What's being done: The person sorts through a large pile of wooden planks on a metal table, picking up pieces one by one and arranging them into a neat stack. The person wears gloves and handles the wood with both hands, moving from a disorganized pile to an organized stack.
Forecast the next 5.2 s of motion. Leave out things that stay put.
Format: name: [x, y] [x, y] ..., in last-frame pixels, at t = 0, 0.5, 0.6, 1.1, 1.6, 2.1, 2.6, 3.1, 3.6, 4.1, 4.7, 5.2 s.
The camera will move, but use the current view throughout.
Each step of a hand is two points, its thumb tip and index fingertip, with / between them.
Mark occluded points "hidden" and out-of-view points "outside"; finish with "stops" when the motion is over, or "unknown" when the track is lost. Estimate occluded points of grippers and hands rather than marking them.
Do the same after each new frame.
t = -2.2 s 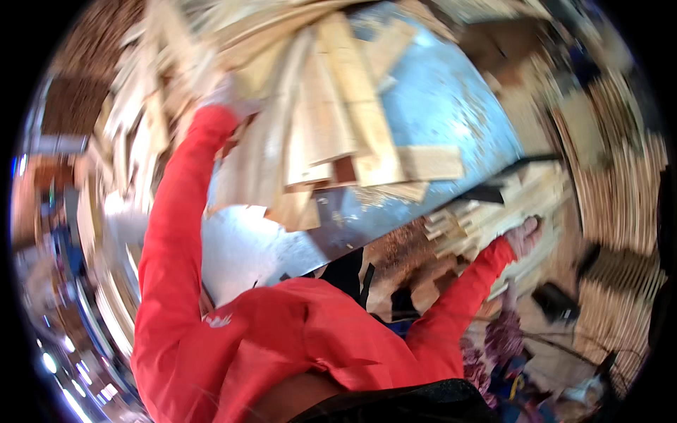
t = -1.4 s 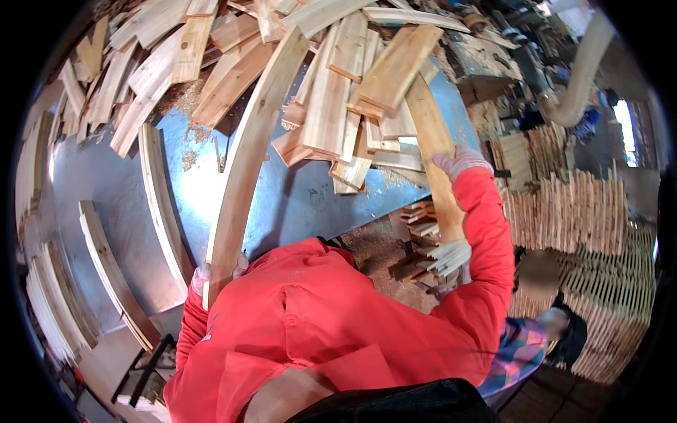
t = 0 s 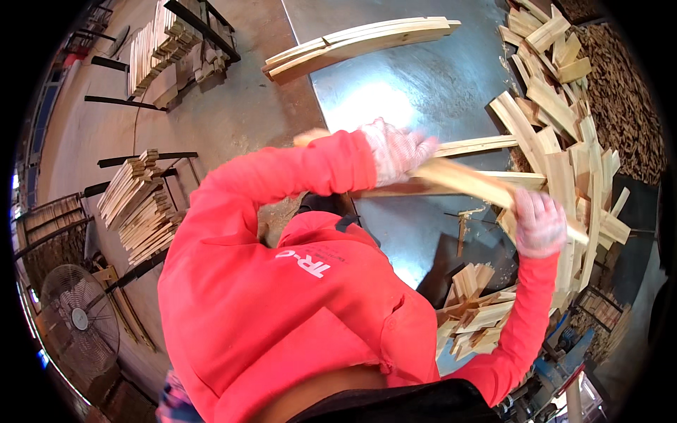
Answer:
long pale wooden plank: [450, 184] [450, 184] [450, 184] [450, 184] [420, 121] hidden hidden hidden hidden hidden hidden hidden
golden wooden plank: [455, 178] [384, 44] [375, 43] [351, 37] [351, 37] [351, 37] hidden hidden hidden hidden hidden hidden
wide knotty tan plank: hidden [443, 176] [443, 176] [443, 176] [443, 176] [443, 176] [443, 176] [443, 176] [443, 176] [443, 176] [458, 161] [503, 120]
bundle of pale planks: hidden hidden hidden hidden [391, 116] [402, 117] [398, 122] [387, 111] [413, 105] [423, 111] [402, 83] [393, 69]
left hand: [403, 163]/[419, 139] [309, 67]/[318, 32] [306, 64]/[314, 27] [371, 99]/[377, 54] [376, 141]/[359, 121] [381, 146]/[370, 126] [395, 137]/[388, 106] [379, 108]/[383, 104] [384, 143]/[382, 94] [394, 142]/[388, 95] [351, 113]/[353, 70] [348, 97]/[348, 52]
right hand: [524, 205]/[524, 187] [529, 234]/[561, 228] [524, 229]/[556, 224] [503, 218]/[507, 214] [419, 182]/[410, 182] [517, 218]/[543, 200] [450, 106]/[470, 103] [515, 181]/[523, 178] [485, 133]/[511, 129] [437, 129]/[441, 139] [457, 184]/[465, 138] [492, 129]/[499, 120]

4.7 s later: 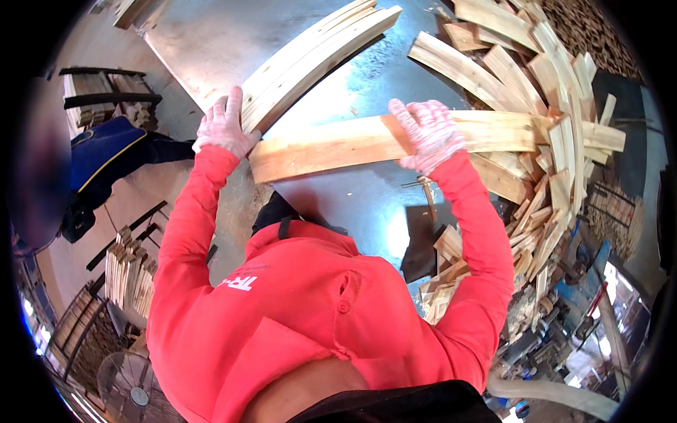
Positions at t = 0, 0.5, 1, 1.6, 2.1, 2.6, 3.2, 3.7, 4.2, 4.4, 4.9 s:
wide knotty tan plank: [386, 140] [430, 76] [274, 83] stops
bundle of pale planks: [301, 66] [290, 55] [296, 52] [246, 51] stops
bundle of pale and tan planks: hidden hidden hidden [418, 142] [372, 135] [381, 140] [368, 123] [378, 123] [370, 115] [360, 95] [371, 127]
smooth beige plank: hidden hidden hidden hidden [540, 129] [444, 154] [496, 128] [496, 128] [496, 128] [446, 109] hidden
long knotty plank: hidden hidden hidden hidden hidden [575, 137] [575, 137] [565, 135] [511, 160] [471, 174] [398, 144]
left hand: [256, 132]/[237, 87] [247, 114]/[226, 67] [240, 121]/[227, 73] [348, 137]/[354, 91] [346, 167]/[353, 159] [345, 164]/[363, 176] [354, 154]/[357, 165] [361, 159]/[362, 163] [356, 157]/[355, 150] [343, 161]/[326, 133] [340, 185]/[324, 131]
right hand: [399, 160]/[390, 106] [415, 89]/[427, 67] [357, 71]/[376, 51] [399, 140]/[396, 133] [512, 128]/[527, 116] [356, 189]/[346, 168] [496, 113]/[501, 97] [553, 101]/[579, 135] [508, 156]/[507, 140] [457, 181]/[454, 156] [326, 218]/[351, 189]

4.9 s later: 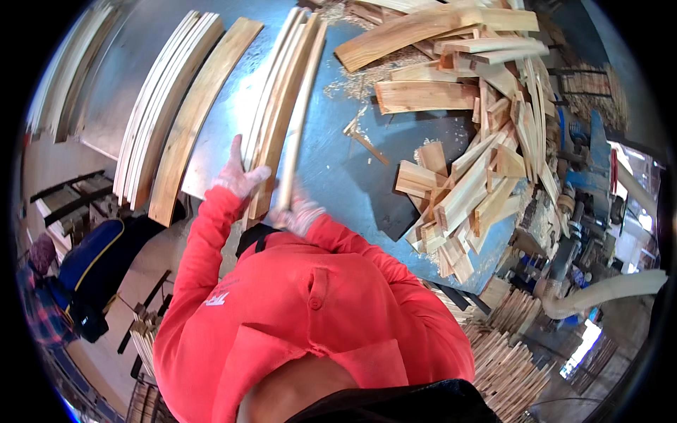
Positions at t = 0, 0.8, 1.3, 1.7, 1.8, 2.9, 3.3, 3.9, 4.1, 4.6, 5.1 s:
bundle of pale and tan planks: [273, 111] [281, 103] [280, 90] [283, 84] [283, 80] [227, 111] [234, 117] [189, 162] [189, 162] [246, 132] [239, 129]
long knotty plank: [300, 111] [297, 98] hidden hidden hidden hidden hidden hidden hidden hidden hidden
thin pale plank: hidden hidden hidden hidden hidden hidden hidden [193, 82] [173, 101] [145, 98] [134, 107]
left hand: [265, 174]/[232, 137] [276, 184]/[235, 149] [274, 153]/[238, 119] [286, 172]/[246, 129] [284, 172]/[246, 130] [221, 202]/[190, 159] [220, 185]/[180, 160] [152, 169]/[145, 148] [153, 152]/[146, 135] [140, 129]/[125, 121] [207, 137]/[188, 125]
right hand: [275, 211]/[286, 175] [445, 44]/[478, 47] [295, 175]/[303, 164] [280, 196]/[280, 165] [302, 136]/[298, 92] [247, 79]/[257, 80] outside [146, 91]/[142, 48] [174, 89]/[159, 54] [229, 152]/[259, 126] [225, 156]/[246, 125]

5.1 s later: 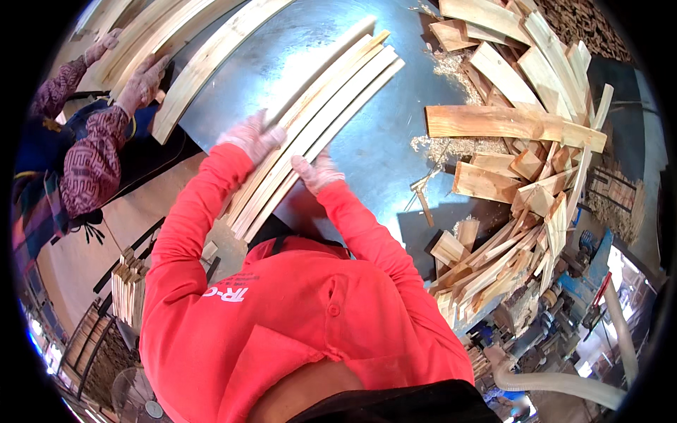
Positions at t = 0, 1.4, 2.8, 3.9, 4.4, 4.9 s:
bundle of pale and tan planks: [307, 127] [310, 125] [305, 120] [304, 110] [256, 109] [261, 75]
left hand: [283, 134]/[262, 105] [213, 125]/[196, 100] [265, 80]/[236, 66] [238, 129]/[227, 100] [243, 104]/[244, 94] [238, 113]/[219, 67]
right hand: [294, 161]/[321, 133] [359, 26]/[379, 9] [406, 143]/[410, 139] [247, 140]/[250, 124] [253, 152]/[290, 129] [357, 135]/[348, 123]

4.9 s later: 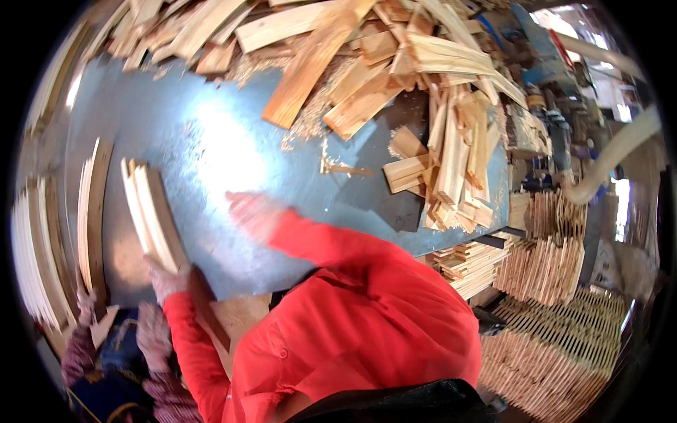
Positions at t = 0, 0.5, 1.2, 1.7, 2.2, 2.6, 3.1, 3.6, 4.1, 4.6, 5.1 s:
bundle of pale and tan planks: [161, 233] [134, 240] [134, 240] [134, 240] [134, 240] hidden hidden hidden hidden hidden hidden
bundle of cream planks: [450, 55] [445, 62] [354, 160] [230, 206] [251, 209] [235, 237] [238, 212] [213, 201] [209, 224] [198, 208] [124, 227]
long cream plank: hidden hidden [367, 137] [367, 137] [367, 137] [367, 137] [367, 137] [285, 175] [230, 225] hidden hidden
left hand: [181, 263]/[141, 254] [188, 196]/[157, 170] [335, 236]/[297, 193] [240, 218]/[236, 209] [248, 205]/[249, 201] [232, 195]/[225, 196] [244, 216]/[207, 210] [232, 232]/[190, 217] [200, 250]/[212, 233] [234, 243]/[188, 241] [155, 291]/[127, 285]
right hand: [240, 198]/[231, 195] [451, 64]/[443, 62] [383, 149]/[418, 125] [343, 192]/[352, 169] [275, 136]/[322, 99] [248, 229]/[259, 196] [255, 214]/[264, 184] [273, 191]/[287, 179] [236, 249]/[236, 219] [237, 240]/[232, 212] [404, 165]/[414, 135]

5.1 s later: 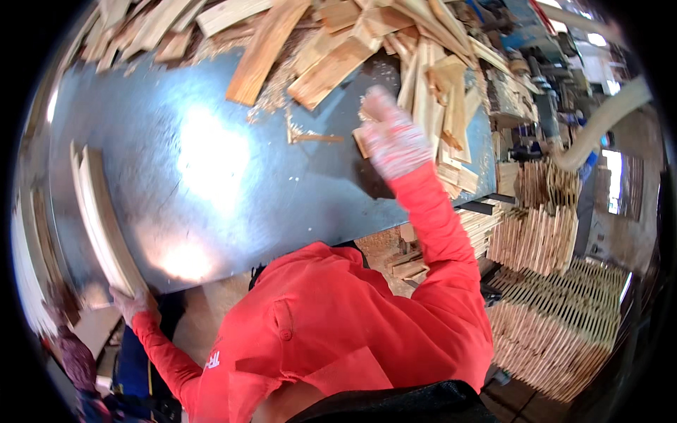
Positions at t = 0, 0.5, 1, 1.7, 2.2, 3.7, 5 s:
bundle of cream planks: [104, 222] [93, 203] [93, 203] [93, 203] [93, 203] hidden hidden
bundle of light yellow planks: hidden [408, 11] [389, 26] [229, 134] [215, 176] [161, 181] [124, 189]
light tan plank: hidden hidden hidden hidden [295, 43] [292, 34] [173, 91]
left hand: [137, 282]/[111, 280] [419, 14]/outside [421, 38]/[428, 15] [236, 164]/[234, 155] [197, 219]/[199, 212] [181, 240]/[158, 230] [150, 252]/[120, 253]
right hand: [368, 122]/[376, 91] [455, 42]/[464, 51] [437, 27]/[419, 20] [284, 84]/[288, 87] [247, 197]/[257, 178] [260, 78]/[274, 32] [205, 120]/[219, 69]

